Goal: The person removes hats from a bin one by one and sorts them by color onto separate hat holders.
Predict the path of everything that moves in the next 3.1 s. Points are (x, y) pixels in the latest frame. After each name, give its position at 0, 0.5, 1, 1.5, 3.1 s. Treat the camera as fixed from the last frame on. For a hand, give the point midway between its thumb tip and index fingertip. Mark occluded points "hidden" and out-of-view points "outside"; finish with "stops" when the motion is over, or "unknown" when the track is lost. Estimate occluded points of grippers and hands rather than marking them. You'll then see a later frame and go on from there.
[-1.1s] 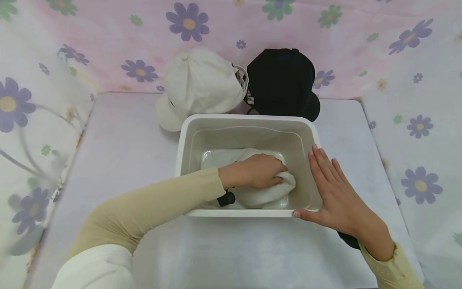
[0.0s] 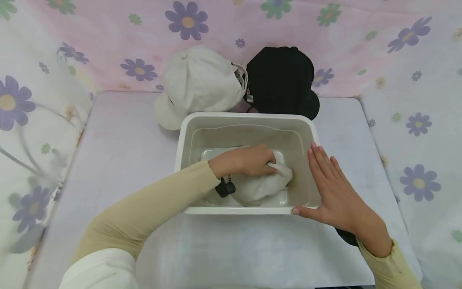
left hand: (268, 173) (272, 165) (270, 174) (269, 160) unknown

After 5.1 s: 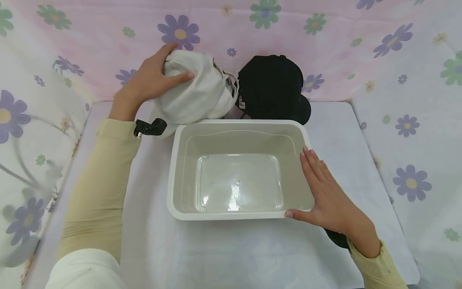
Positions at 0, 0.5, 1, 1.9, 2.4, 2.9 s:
left hand: (179, 57) (153, 60) (126, 90) (143, 121) (140, 121) (145, 112)
right hand: (288, 184) (277, 170) (215, 80) (209, 76) (207, 76) (205, 67)

